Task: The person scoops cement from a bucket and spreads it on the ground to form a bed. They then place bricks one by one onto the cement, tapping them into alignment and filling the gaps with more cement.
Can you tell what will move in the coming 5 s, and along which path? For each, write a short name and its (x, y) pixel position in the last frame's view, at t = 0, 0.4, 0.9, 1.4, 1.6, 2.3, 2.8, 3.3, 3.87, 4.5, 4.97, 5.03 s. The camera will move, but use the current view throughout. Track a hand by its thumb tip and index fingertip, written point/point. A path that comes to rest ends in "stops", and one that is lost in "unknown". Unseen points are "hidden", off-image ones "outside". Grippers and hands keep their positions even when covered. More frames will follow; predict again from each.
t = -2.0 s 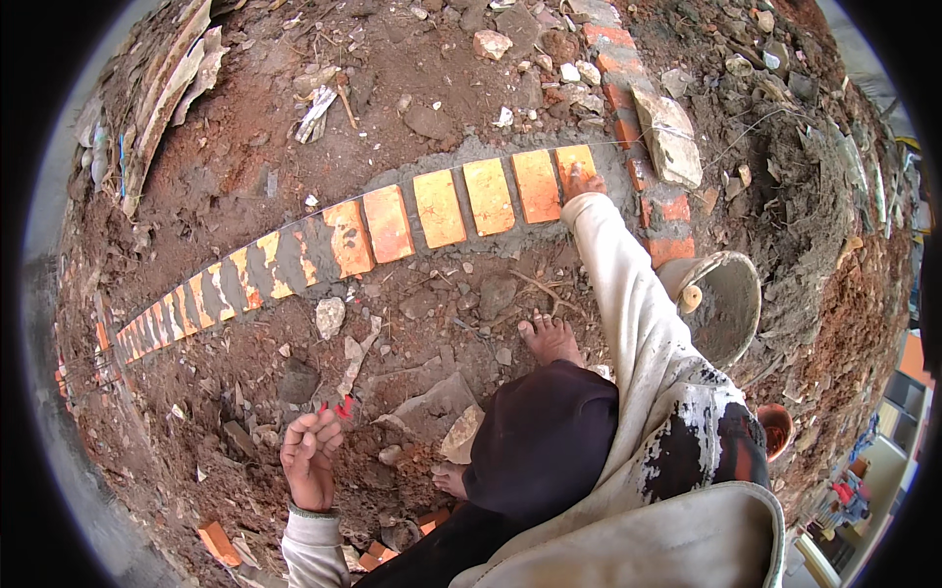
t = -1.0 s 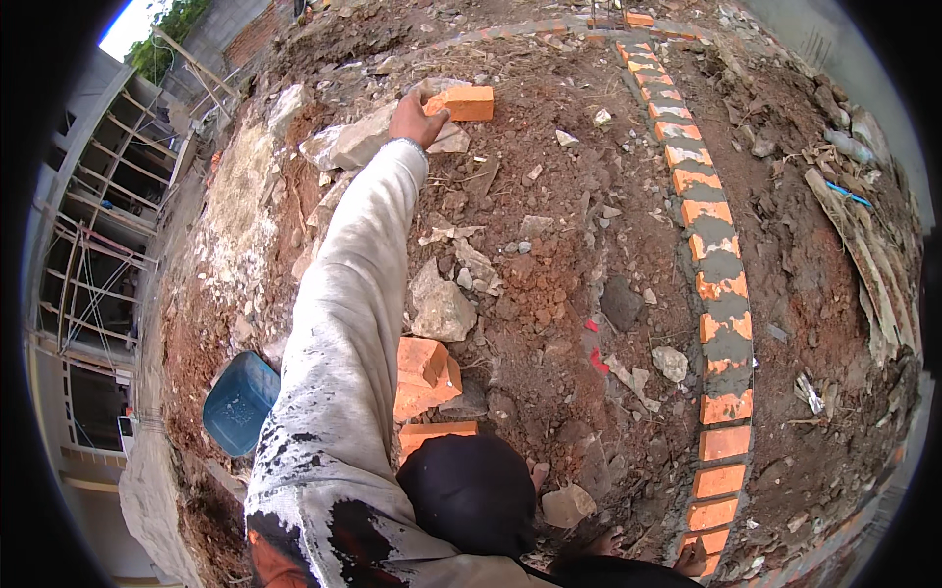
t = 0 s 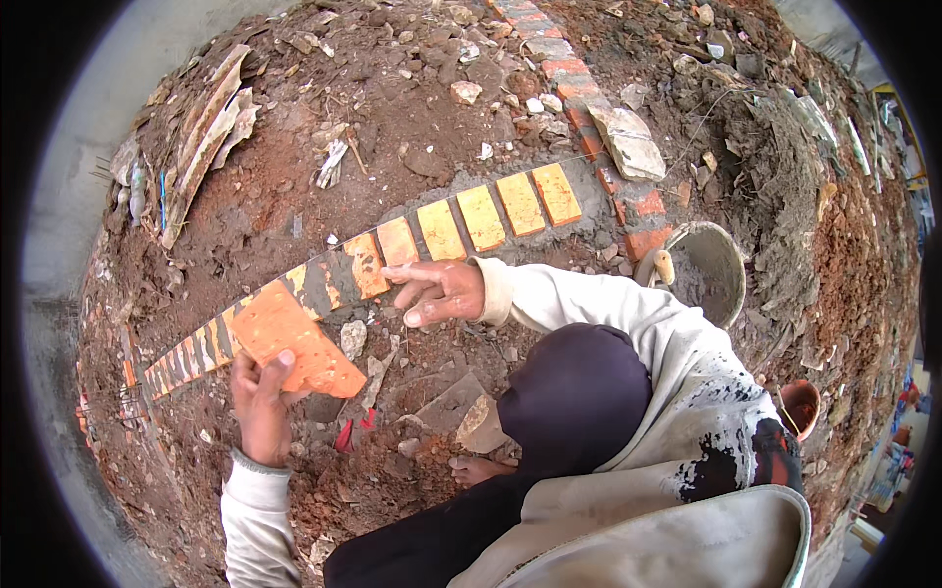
orange brick with a broken corner: (294, 341) (553, 238) (577, 179) stops
wooden-handled trowel: (667, 270) (667, 270) (667, 270) (667, 270) (667, 270) (667, 270) (667, 270) (660, 291) (599, 201) (593, 173) (590, 163) (579, 177)
left hand: (279, 361)/(270, 344) (461, 309)/(463, 309) (269, 426)/(271, 427) (284, 466)/(284, 465) (285, 455)/(284, 454) (281, 455)/(280, 453) (288, 455)/(285, 453) (327, 371)/(323, 363) (344, 367)/(339, 356) (343, 387)/(338, 378) stops
right hand: (416, 320)/(392, 277) (562, 219)/(541, 224) (568, 189)/(585, 168) (565, 190)/(577, 170) (563, 189)/(576, 171) (568, 183)/(575, 170) (573, 213)/(576, 198) (666, 275)/(659, 289) (583, 247)/(593, 251) (574, 224)/(592, 200) (577, 211)/(598, 187) (573, 215)/(590, 191)

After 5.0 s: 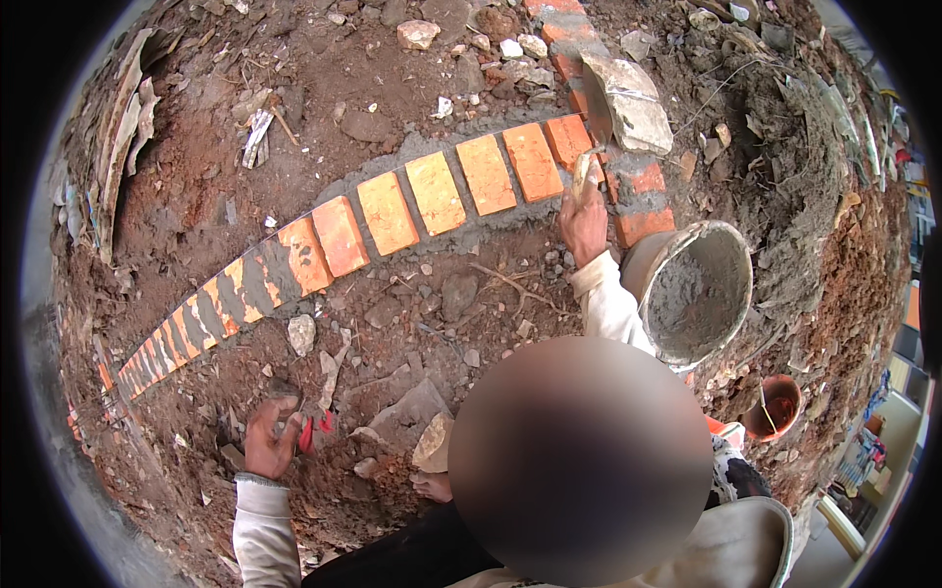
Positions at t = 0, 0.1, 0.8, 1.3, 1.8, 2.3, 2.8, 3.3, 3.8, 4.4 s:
wooden-handled trowel: (593, 135) (577, 149) (595, 183) (608, 204) (598, 179) (575, 171) (538, 241) (569, 207) (583, 144) (569, 150)
left hand: (297, 419)/(291, 406) (298, 419)/(292, 405) (296, 420)/(290, 407) (292, 421)/(284, 408) (289, 426)/(283, 411) (287, 427)/(280, 412) (266, 459)/(260, 447) (258, 481)/(255, 473) (251, 459)/(248, 453) (252, 458)/(252, 454)
right hand: (571, 192)/(600, 164) (565, 193)/(589, 164) (561, 242)/(572, 229) (573, 235)/(581, 227) (571, 187)/(572, 195) (540, 216)/(546, 208) (580, 243)/(571, 225) (608, 200)/(609, 190) (582, 177)/(583, 187) (577, 167)/(589, 175)

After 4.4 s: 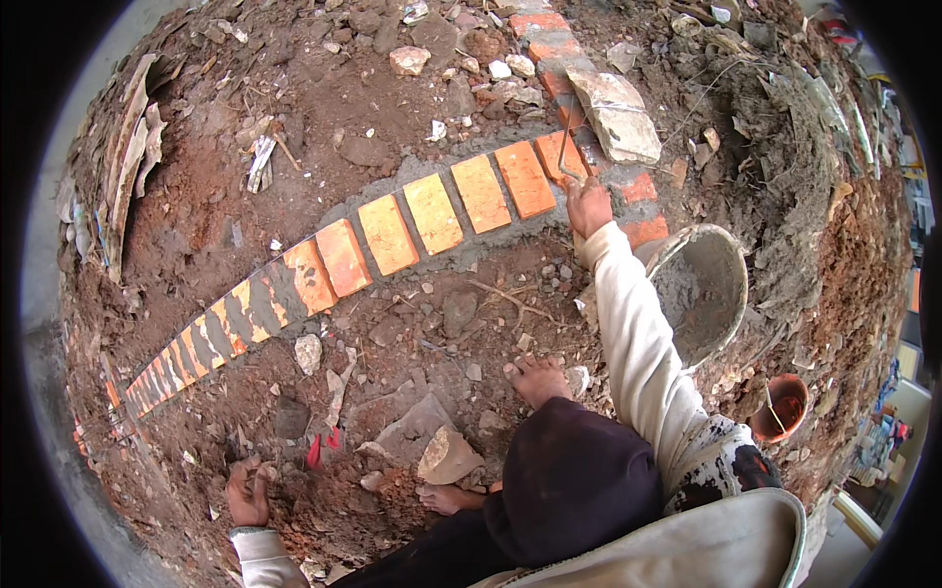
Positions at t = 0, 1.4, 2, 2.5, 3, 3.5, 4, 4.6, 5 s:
orange brick with a broken corner: (561, 157) (561, 157) (568, 159) (569, 161) (566, 152) (577, 169) (563, 164) (560, 158) (573, 155)
wooden-handled trowel: (567, 165) (369, 303) (235, 465) (236, 482) (239, 463) (246, 473) (243, 479) (244, 468) (245, 446)
left hand: (261, 467)/(261, 463) (376, 390)/(392, 362) (271, 517)/(264, 505) (275, 533)/(270, 523) (271, 512)/(269, 505) (279, 526)/(273, 510) (280, 531)/(275, 520) (276, 521)/(271, 509) (281, 509)/(268, 486)
right hand: (575, 181)/(587, 188) (465, 238)/(455, 254) (575, 189)/(587, 164) (577, 176)/(594, 154) (599, 161)/(574, 153) (576, 173)/(587, 172) (560, 178)/(579, 154) (556, 174)/(562, 152) (560, 170)/(573, 154)

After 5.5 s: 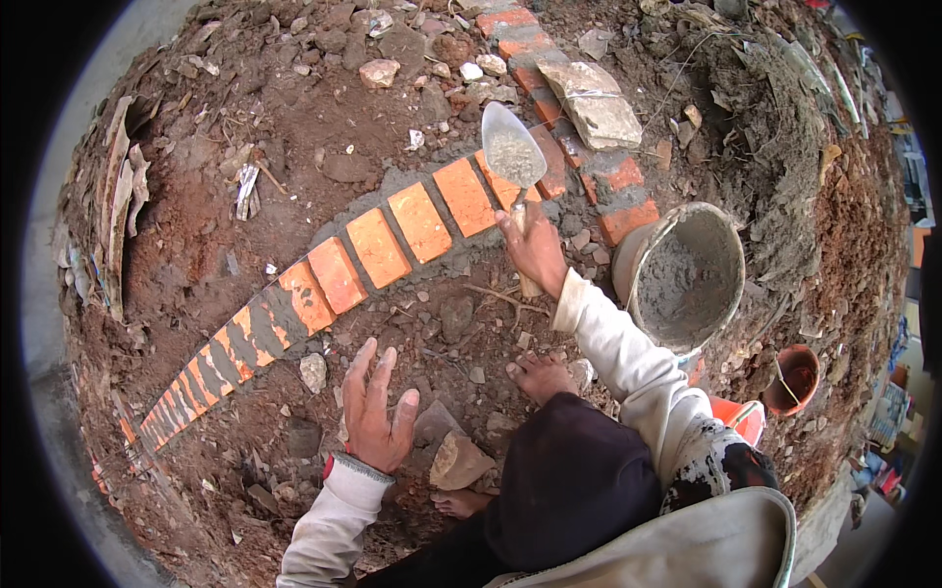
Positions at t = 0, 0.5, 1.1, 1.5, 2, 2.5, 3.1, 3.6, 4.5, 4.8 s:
wooden-handled trowel: (517, 173) (654, 60) (590, 114) (584, 115) (568, 114) (580, 96) (617, 127) (569, 114) (617, 138) (589, 128)
left hand: (410, 397)/(386, 355) (280, 532)/(275, 525) (297, 548)/(300, 547) (301, 546)/(307, 550) (303, 545)/(307, 544) (302, 550)/(305, 548) (305, 550)/(311, 549) (305, 548)/(307, 545) (296, 547)/(300, 546) (295, 545)/(298, 543)
right hand: (495, 220)/(515, 216) (564, 49)/(558, 62) (549, 99)/(546, 100) (549, 101)/(552, 103) (540, 111)/(533, 116) (551, 90)/(541, 98) (554, 115)/(551, 119) (559, 84)/(553, 87) (557, 111)/(554, 113) (545, 123)/(545, 123)

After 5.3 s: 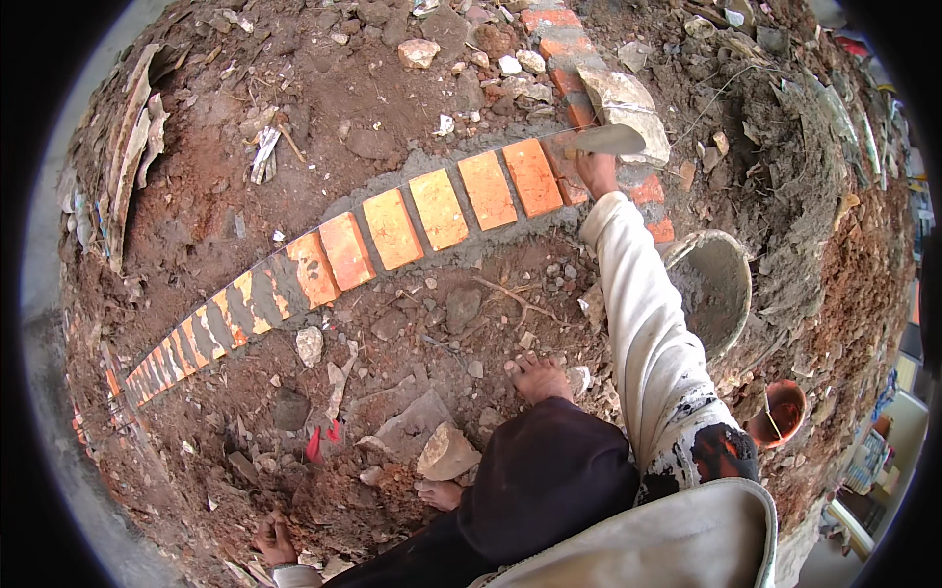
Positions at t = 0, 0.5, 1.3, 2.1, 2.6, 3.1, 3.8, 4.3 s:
wooden-handled trowel: (601, 141) (609, 156) (617, 130) (640, 126) (636, 259) (593, 264) (673, 266) (724, 277)
left hand: (277, 516)/(281, 519) (276, 509)/(280, 510) (275, 512)/(280, 515) (275, 511)/(278, 509) (275, 482)/(276, 480) (274, 492)/(275, 493) (290, 423)/(290, 414) (598, 343)/(588, 312)
right hand: (583, 134)/(580, 130) (586, 148)/(589, 148) (587, 121)/(587, 122) (608, 128)/(609, 141) (615, 223)/(606, 225) (584, 238)/(581, 228) (662, 323)/(665, 333) (726, 317)/(727, 317)

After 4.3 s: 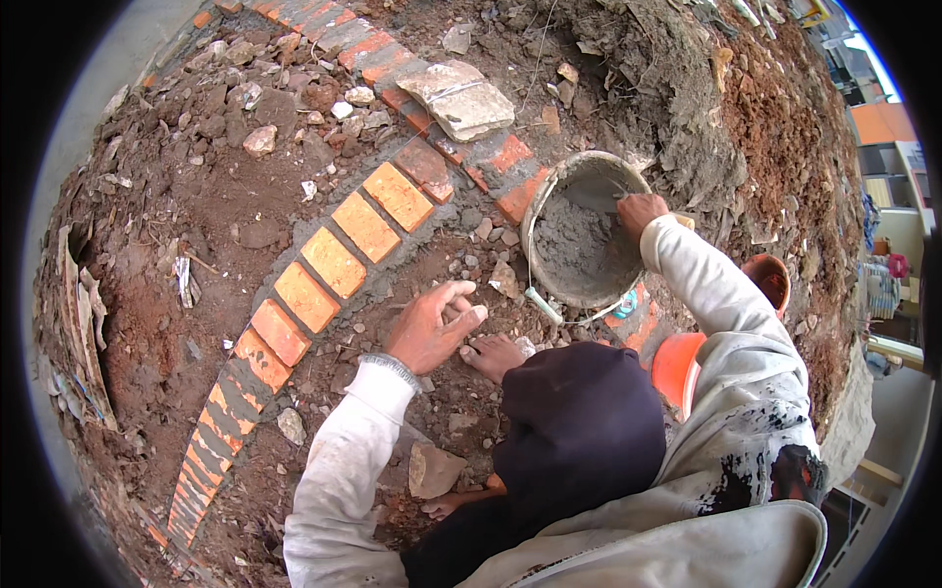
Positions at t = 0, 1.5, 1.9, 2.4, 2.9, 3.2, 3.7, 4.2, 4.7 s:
wooden-handled trowel: (603, 193) (623, 239) (415, 300) (472, 296) (477, 270) stops
left hand: (478, 318)/(464, 294) (488, 304)/(478, 279) (365, 208)/(351, 198) (422, 206)/(405, 166) (415, 204)/(411, 172) stops
right hand: (625, 227)/(627, 227) (612, 263)/(601, 279) (427, 306)/(432, 297) (472, 277)/(457, 276) (478, 255)/(467, 263) (473, 250)/(467, 256) (462, 249)/(460, 254) (473, 255)/(472, 258) (476, 257)/(471, 260)

